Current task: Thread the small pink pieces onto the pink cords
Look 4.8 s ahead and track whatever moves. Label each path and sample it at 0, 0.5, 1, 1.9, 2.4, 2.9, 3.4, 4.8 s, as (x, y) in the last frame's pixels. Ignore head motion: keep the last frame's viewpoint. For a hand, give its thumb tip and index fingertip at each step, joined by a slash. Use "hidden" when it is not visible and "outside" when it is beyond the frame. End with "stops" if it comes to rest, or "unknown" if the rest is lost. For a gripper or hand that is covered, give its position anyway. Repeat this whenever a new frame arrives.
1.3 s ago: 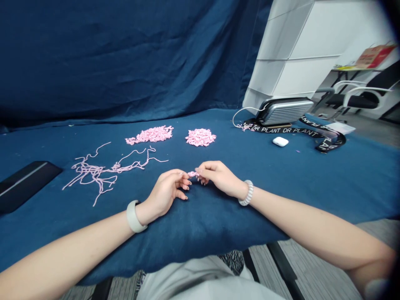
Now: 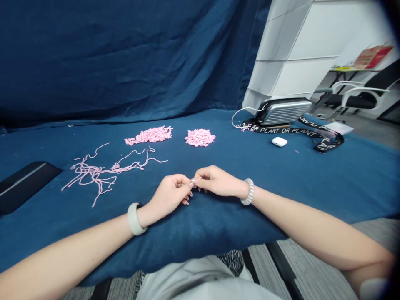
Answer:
small pink knotted piece: (193, 182) (193, 181) (194, 180) (193, 168) (204, 139) hidden hidden hidden
left hand: (195, 183)/(191, 191) (194, 183)/(191, 190) (192, 181)/(191, 188) (192, 178)/(191, 175) (193, 183)/(194, 177) (195, 189)/(196, 182) (196, 192)/(198, 185) (151, 136)/(149, 142)
right hand: (191, 182)/(197, 188) (193, 180)/(200, 189) (193, 172)/(198, 185) (196, 166)/(199, 171) (202, 139)/(206, 141) (204, 136)/(204, 139) (193, 140)/(195, 128) (204, 105)/(196, 115)

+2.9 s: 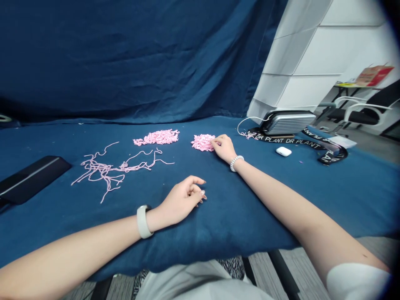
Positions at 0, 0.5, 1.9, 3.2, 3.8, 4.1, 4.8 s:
pink cord: hidden hidden (162, 140) (169, 146) (173, 147) (167, 150) (172, 148)
left hand: (204, 191)/(205, 184) (205, 194)/(207, 187) (165, 138)/(162, 143) (171, 147)/(170, 136) (175, 153)/(170, 132) (175, 156)/(168, 130) (173, 156)/(168, 130)
right hand: (211, 141)/(211, 144) (201, 144)/(203, 133) (215, 112)/(205, 121) (176, 152)/(170, 150) (171, 139)/(172, 147) (167, 149)/(174, 154) (171, 143)/(169, 145)

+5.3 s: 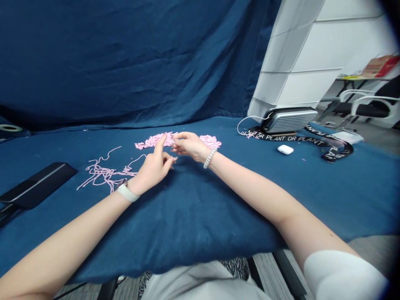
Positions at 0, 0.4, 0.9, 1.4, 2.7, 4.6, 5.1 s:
pink cord: (172, 149) (169, 154) (180, 148) (167, 163) (193, 180) (211, 188) (211, 187)
left hand: (174, 159)/(167, 134) (174, 160)/(169, 137) (170, 156)/(170, 158) (160, 136)/(167, 144) (188, 162)/(191, 159) (204, 190)/(206, 199) (204, 191)/(206, 199)
right hand: (171, 141)/(171, 142) (169, 155)/(167, 151) (190, 131)/(188, 122) (205, 164)/(201, 159) (207, 183)/(197, 164) unknown

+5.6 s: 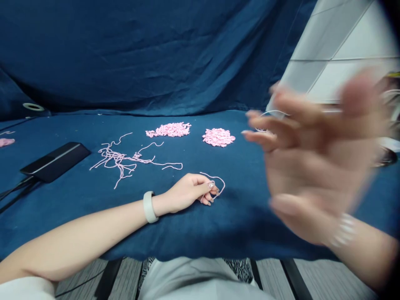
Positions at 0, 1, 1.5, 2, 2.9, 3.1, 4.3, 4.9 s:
pink cord: (224, 182) (208, 191) (224, 166) (224, 173) (219, 201) (218, 203) (213, 194) (206, 202)
left hand: (217, 184)/(217, 193) (208, 173)/(209, 176) (213, 175)/(216, 182) (217, 184)/(217, 184) (213, 180)/(216, 179) (214, 182)/(216, 180) (220, 190)/(218, 188) (210, 176)/(210, 167)

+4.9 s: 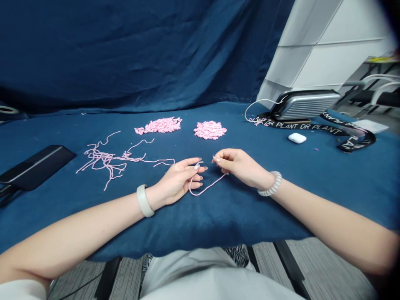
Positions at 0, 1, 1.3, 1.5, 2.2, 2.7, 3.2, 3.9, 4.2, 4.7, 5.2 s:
left hand: (201, 169)/(201, 160) (199, 170)/(201, 163) (198, 164)/(199, 167) (202, 169)/(202, 166) (204, 170)/(205, 166) (205, 171)/(204, 169) (202, 168)/(199, 167) (204, 170)/(204, 166) (205, 170)/(207, 166) (205, 170)/(204, 172) (200, 165)/(198, 169)
right hand: (214, 158)/(215, 165) (212, 158)/(211, 162) (213, 156)/(213, 161) (211, 158)/(211, 162) (205, 163)/(205, 166) (205, 164)/(205, 168) (210, 154)/(210, 166) (205, 161)/(206, 172) (203, 165)/(206, 174) (200, 166)/(204, 170) (204, 161)/(204, 171)

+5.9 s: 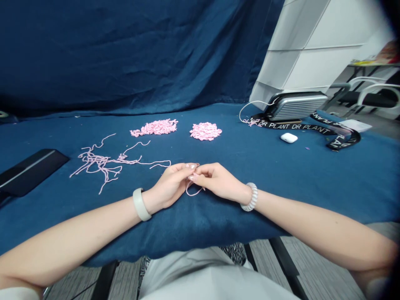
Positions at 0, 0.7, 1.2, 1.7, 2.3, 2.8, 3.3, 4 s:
pink cord: (193, 194) (197, 179) (194, 177) (198, 176) (204, 191) (204, 192) (204, 191) (195, 167)
left hand: (196, 168)/(199, 172) (190, 157)/(187, 163) (192, 157)/(188, 166) (195, 161)/(192, 171) (206, 183)/(199, 190) (206, 182)/(198, 187) (204, 178)/(197, 184) (200, 170)/(193, 176)
right hand: (191, 177)/(197, 186) (196, 176)/(196, 187) (196, 185)/(195, 188) (203, 178)/(201, 175) (201, 179)/(191, 176) (199, 175)/(196, 179) (201, 170)/(200, 172) (196, 177)/(189, 182)

